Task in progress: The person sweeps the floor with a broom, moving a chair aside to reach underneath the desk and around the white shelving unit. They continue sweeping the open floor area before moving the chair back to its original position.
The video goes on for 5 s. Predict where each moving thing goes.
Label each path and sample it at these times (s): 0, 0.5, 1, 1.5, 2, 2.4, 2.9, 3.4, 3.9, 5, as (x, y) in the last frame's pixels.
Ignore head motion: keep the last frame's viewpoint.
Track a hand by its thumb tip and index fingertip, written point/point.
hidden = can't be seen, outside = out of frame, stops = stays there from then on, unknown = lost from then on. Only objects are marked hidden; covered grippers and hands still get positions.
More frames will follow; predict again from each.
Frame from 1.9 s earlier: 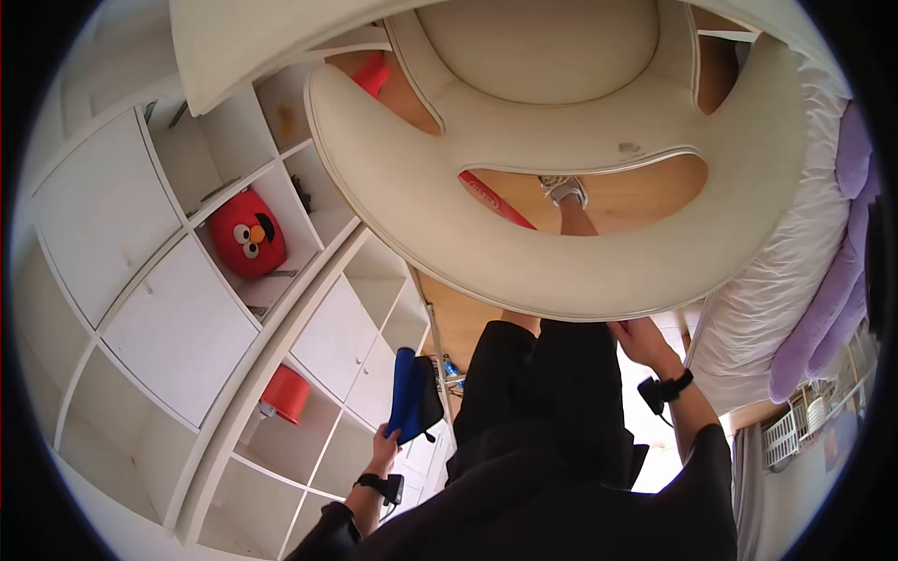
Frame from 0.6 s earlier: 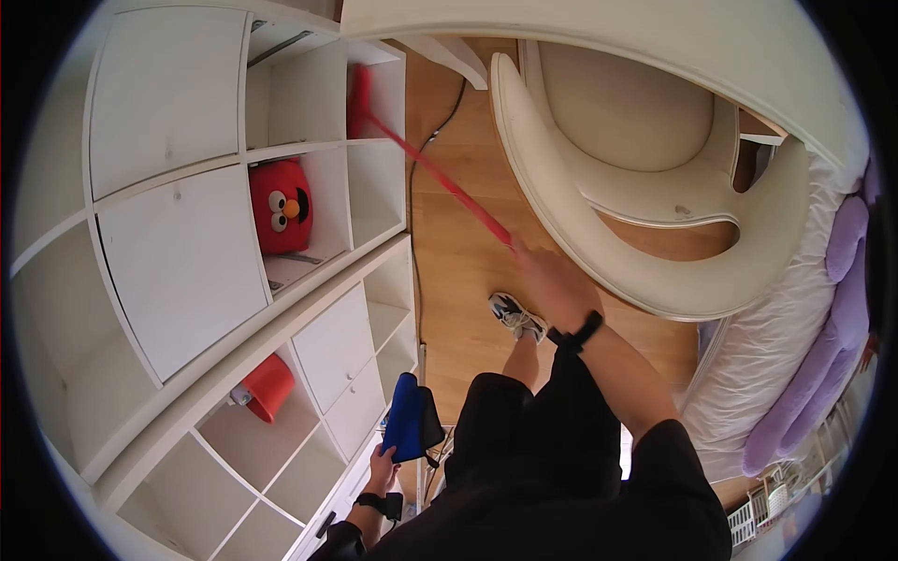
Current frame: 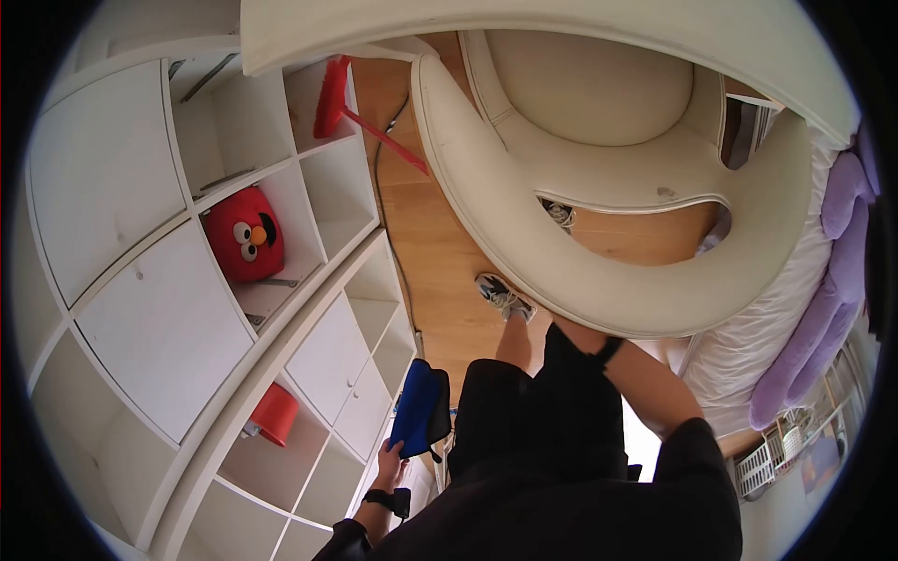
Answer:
red broom: (379, 136) (387, 187) (401, 272) (416, 309) (497, 327) (424, 302) (499, 391) (413, 329) (386, 398) (298, 339)
blue cloth with black edging: (420, 407) (396, 407) (398, 427) (395, 426) (410, 449) (413, 455) (398, 439) (376, 449) stops
left hand: (401, 443)/(400, 439) (387, 443)/(385, 439) (396, 447)/(395, 443) (393, 439)/(393, 434) (408, 463)/(407, 458) (411, 473)/(409, 468) (393, 452)/(389, 445) (377, 462)/(373, 456) stops
right hand: (551, 291)/(552, 269) (511, 272)/(505, 241) (527, 385)/(529, 358) (545, 418)/(561, 403) (593, 428)/(605, 424) (508, 368)/(525, 369) (576, 472)/(587, 469) (490, 399)/(508, 397) (459, 435)/(467, 444) (397, 396)/(423, 396)

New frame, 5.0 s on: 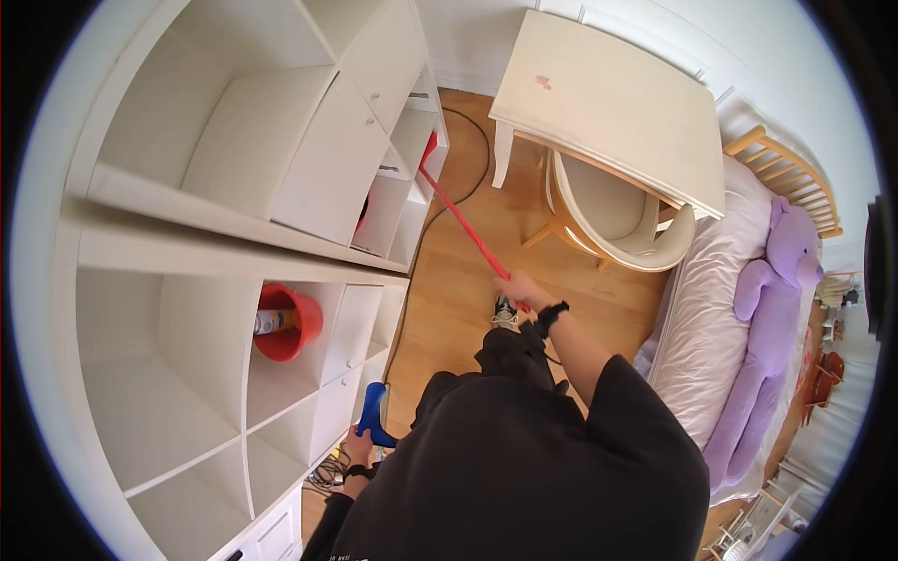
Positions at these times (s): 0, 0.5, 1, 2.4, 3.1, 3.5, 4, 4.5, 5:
red broom: (460, 219) (479, 199) (480, 202) (475, 220) (466, 174) (473, 162) (495, 158) (495, 170) (497, 167)
blue cloth with black edging: (373, 417) (392, 362) (382, 361) (391, 403) (391, 349) (389, 306) (388, 337) (398, 319) (387, 331)
left hand: (367, 430)/(362, 427) (377, 387)/(372, 384) (371, 382)/(367, 379) (382, 421)/(377, 417) (379, 365)/(374, 364) (372, 332)/(366, 330) (376, 351)/(371, 349) stops
right hand: (499, 278)/(510, 287) (520, 254)/(523, 257) (525, 263)/(529, 267) (540, 274)/(548, 273) (516, 217)/(517, 217) (525, 193)/(525, 197) (567, 213)/(569, 214) (564, 224)/(568, 224) (568, 228)/(572, 228)

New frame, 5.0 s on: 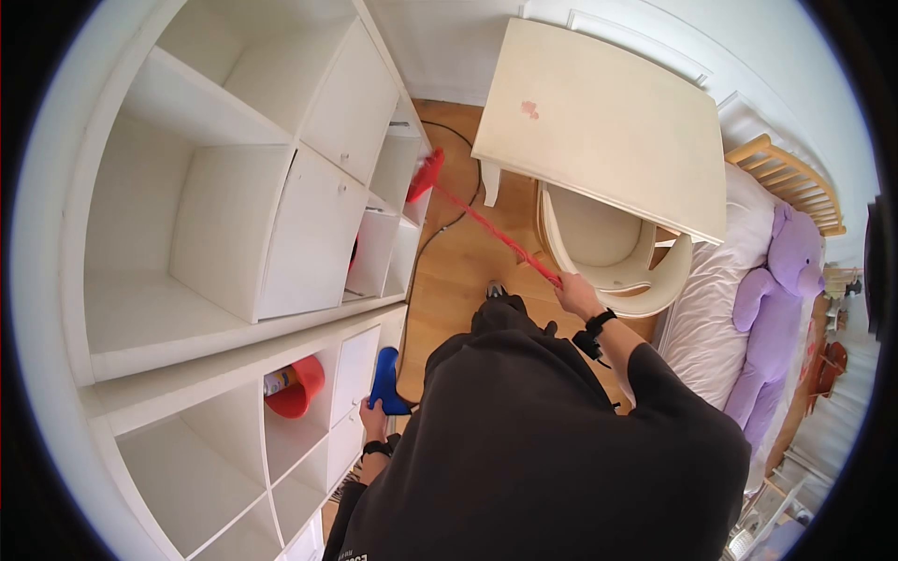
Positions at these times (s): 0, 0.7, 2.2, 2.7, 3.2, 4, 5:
red broom: (481, 222) (475, 231) (452, 204) (470, 218) (469, 217) (447, 220) (477, 261)
blue cloth with black edging: (386, 383) (384, 378) (390, 374) (396, 355) (396, 364) (391, 409) (383, 397)
left hand: (379, 399)/(375, 397) (379, 394)/(375, 390) (385, 390)/(381, 389) (383, 374)/(380, 371) (389, 378)/(386, 377) (387, 422)/(383, 420) (376, 415)/(372, 412)
right hand: (556, 286)/(561, 284) (547, 280)/(550, 275) (500, 249)/(497, 245) (546, 267)/(540, 260) (524, 277)/(526, 276) (500, 259)/(508, 258) (542, 311)/(550, 313)

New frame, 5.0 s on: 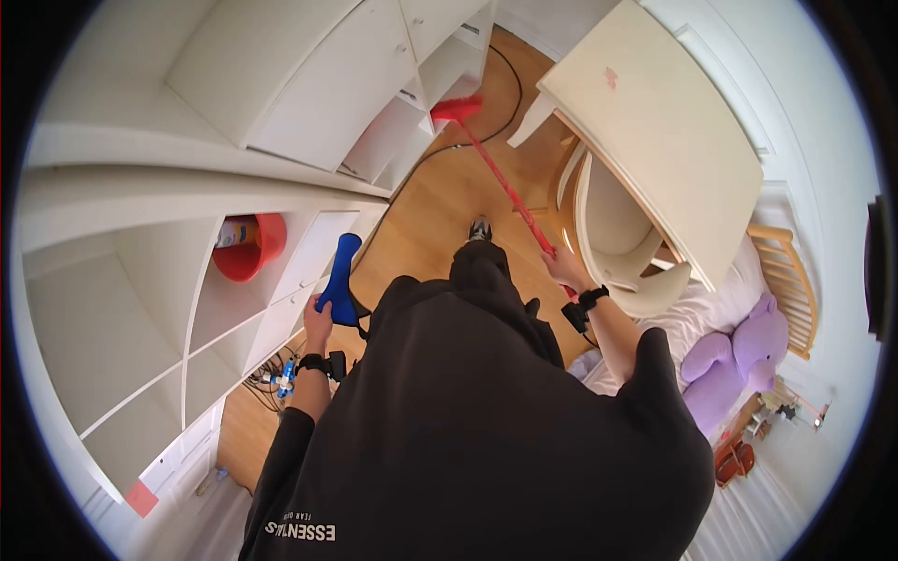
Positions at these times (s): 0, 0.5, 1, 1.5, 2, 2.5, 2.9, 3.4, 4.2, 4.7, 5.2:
red broom: (500, 178) (498, 278) (522, 371) (503, 298) (453, 250) (474, 287) (499, 301) (476, 260) (445, 302) (451, 263) (426, 291)
blue cloth with black edging: (341, 283) (330, 343) (357, 340) (367, 362) (322, 355) (304, 338) (331, 330) (308, 354) (308, 355) (296, 344) (301, 349)
left hand: (326, 302)/(322, 296) (317, 348)/(315, 342) (339, 352)/(336, 345) (347, 374)/(344, 367) (308, 367)/(305, 361) (295, 352)/(294, 346) (317, 345)/(314, 337) (297, 369)/(293, 362) (296, 368)/(293, 363) (286, 355)/(284, 349) (291, 358)/(289, 353)
right hand: (544, 255)/(549, 262) (532, 366)/(537, 366) (540, 461)/(544, 463) (537, 362)/(542, 364) (484, 315)/(491, 325) (512, 367)/(522, 372) (549, 389)/(557, 396) (512, 325)/(518, 342) (496, 373)/(506, 378) (485, 325)/(493, 341) (482, 362)/(494, 369)

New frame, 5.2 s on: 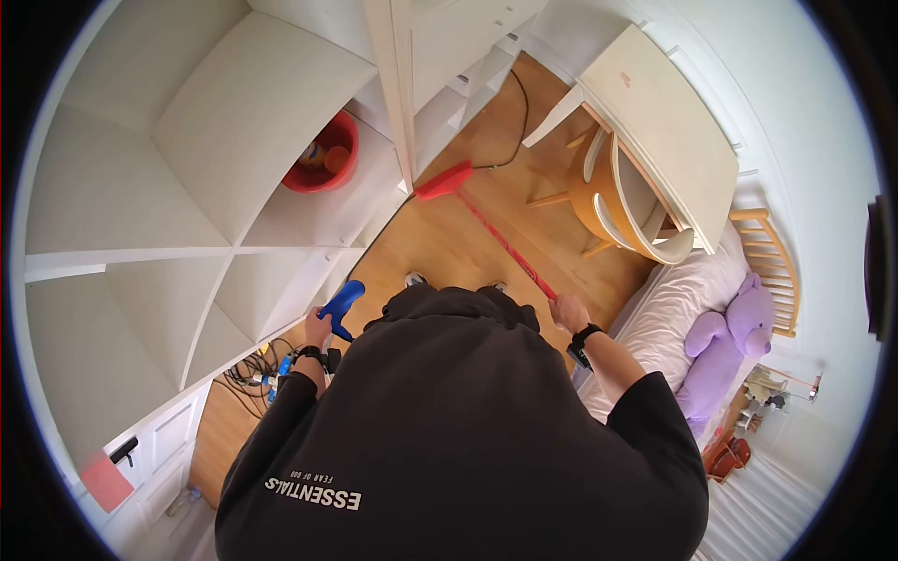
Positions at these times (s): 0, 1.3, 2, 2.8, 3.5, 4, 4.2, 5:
red broom: (495, 234) (536, 184) (507, 210) (559, 181) (561, 173) (513, 228) (510, 266) (537, 214)
blue cloth with black edging: (341, 306) (335, 305) (348, 271) (383, 246) (388, 260) (360, 283) (348, 298) (334, 301)
left hand: (328, 316)/(325, 311) (316, 320)/(312, 314) (327, 289)/(323, 284) (368, 262)/(363, 257) (372, 276)/(367, 270) (340, 294)/(337, 288) (336, 309)/(334, 303) (317, 311)/(315, 304)
right hand: (550, 301)/(559, 310) (549, 237)/(549, 257) (545, 285)/(551, 293) (593, 246)/(599, 256) (578, 237)/(579, 247) (530, 302)/(534, 308) (534, 349)/(539, 357) (521, 265)/(516, 283)

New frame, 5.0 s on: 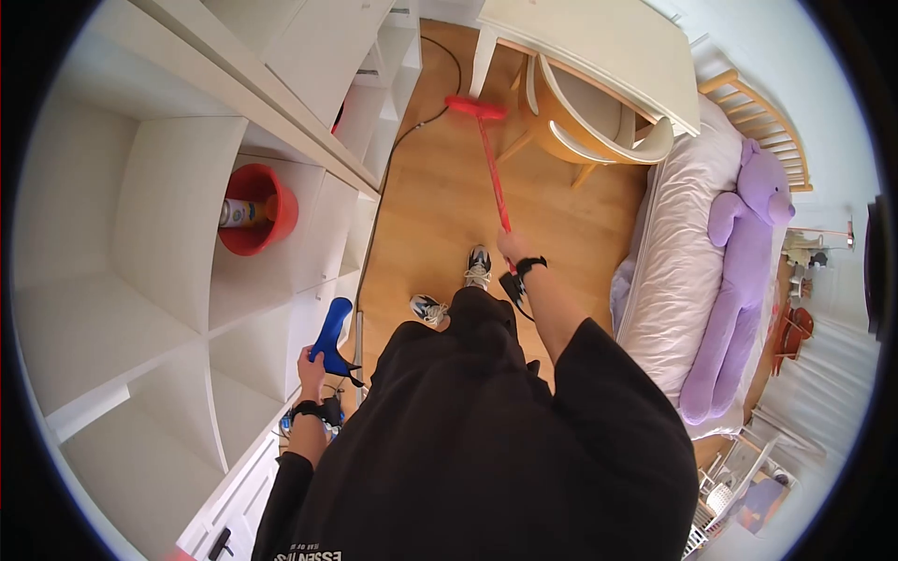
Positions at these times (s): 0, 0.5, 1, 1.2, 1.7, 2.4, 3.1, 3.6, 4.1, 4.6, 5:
red broom: (492, 168) (503, 198) (506, 165) (494, 195) (539, 322) (592, 259) (607, 278) (578, 273) (520, 216) (496, 116) (503, 103)
blue cloth with black edging: (333, 337) (353, 337) (363, 265) (376, 266) (367, 288) (431, 291) (372, 287) (269, 242) stops
left hand: (320, 353)/(317, 347) (335, 348)/(332, 344) (351, 283)/(345, 277) (354, 280)/(348, 273) (358, 301)/(354, 293) (421, 305)/(417, 305) (322, 313)/(335, 303) (260, 233)/(247, 232) (353, 241)/(344, 235) (390, 292)/(388, 296) (396, 176)/(395, 178)
right hand: (499, 226)/(502, 246) (531, 278)/(532, 301) (530, 243)/(536, 260) (537, 277)/(545, 289) (540, 429)/(542, 438) (600, 337)/(603, 348) (627, 357)/(632, 367) (621, 369)/(627, 374) (597, 305)/(604, 306) (552, 174)/(557, 179) (551, 162)/(559, 169)

